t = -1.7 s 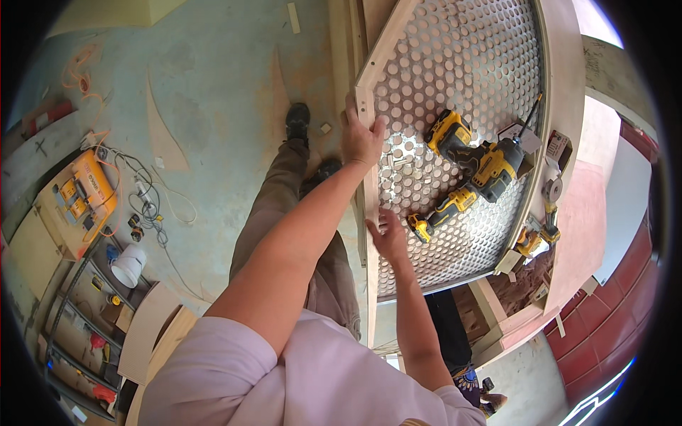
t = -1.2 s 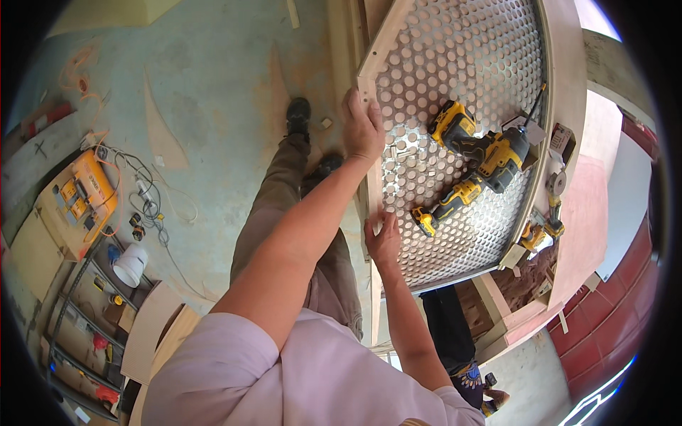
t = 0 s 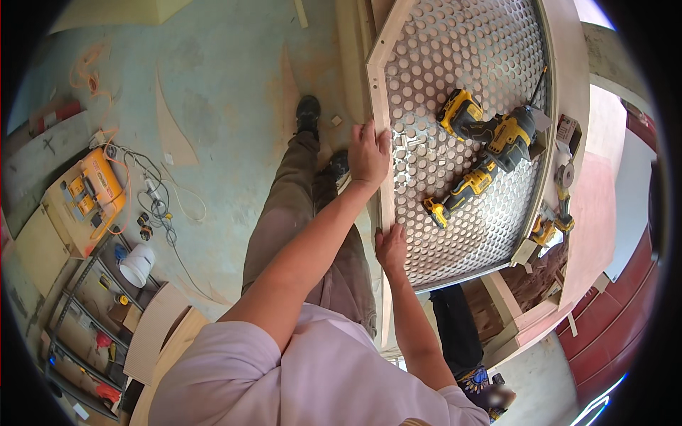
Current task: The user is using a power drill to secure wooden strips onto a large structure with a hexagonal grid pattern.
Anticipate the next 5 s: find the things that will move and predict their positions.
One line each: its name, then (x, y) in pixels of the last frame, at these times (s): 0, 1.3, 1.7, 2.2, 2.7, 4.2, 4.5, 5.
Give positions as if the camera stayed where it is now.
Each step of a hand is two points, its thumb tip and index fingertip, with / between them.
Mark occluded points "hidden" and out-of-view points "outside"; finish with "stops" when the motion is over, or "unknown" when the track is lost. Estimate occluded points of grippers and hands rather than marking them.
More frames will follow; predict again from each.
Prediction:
yellow and black cordless impact driver: (499, 132) (499, 132) (499, 132) (499, 132) (499, 132) (486, 193) (387, 298) (344, 295)
long wooden strip: (386, 198) (389, 212) (398, 186) (406, 182) (402, 212) (374, 186) (382, 216) (382, 216)
left hand: (388, 134)/(374, 121) (389, 161)/(377, 153) (386, 77)/(364, 60) (392, 112)/(377, 92) (388, 200)/(382, 206) (370, 112)/(361, 117) (514, 127)/(513, 122) (523, 122)/(520, 120)
right hand: (379, 231)/(392, 229) (379, 260)/(391, 255) (382, 264)/(396, 257) (387, 248)/(400, 243) (383, 262)/(396, 257) (453, 180)/(460, 175) (360, 294)/(366, 290) (320, 285)/(321, 286)

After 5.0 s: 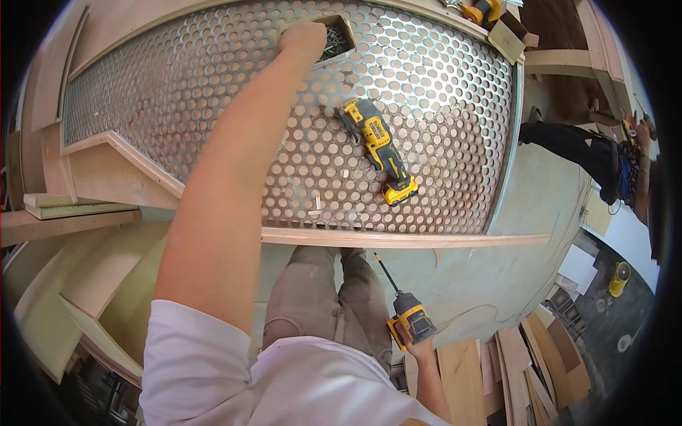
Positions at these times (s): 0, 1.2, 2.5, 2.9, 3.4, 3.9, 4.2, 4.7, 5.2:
yellow and black cordless impact driver: (410, 319) (415, 312) (445, 321) (455, 320) (460, 318) (449, 317) (434, 311) (430, 307) (430, 295)
small dark screw: hidden hidden (391, 261) (405, 260) (405, 254) (401, 247) (387, 235) (391, 228) (382, 225)
left hand: (311, 41)/(311, 41) (313, 33)/(310, 29) (384, 260)/(383, 256) (398, 262)/(402, 260) (399, 256)/(403, 254) (395, 250)/(401, 247) (383, 240)/(392, 236) (384, 232)/(394, 230) (364, 224)/(366, 215)
right hand: (396, 325)/(401, 321) (403, 319)/(405, 314) (434, 327)/(435, 322) (446, 325)/(447, 318) (452, 322)/(455, 312) (443, 320)/(445, 308) (431, 312)/(432, 300) (427, 308)/(428, 295) (431, 300)/(430, 282)

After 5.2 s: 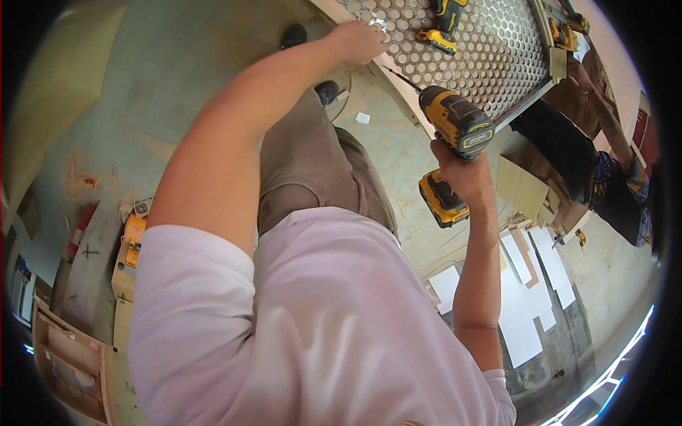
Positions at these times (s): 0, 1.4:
yellow and black cordless impact driver: (454, 130) (435, 140)
long wooden strip: (388, 70) (397, 57)
left hand: (365, 55)/(377, 47) (397, 30)/(377, 33)
right hand: (439, 147)/(443, 128) (421, 160)/(429, 137)

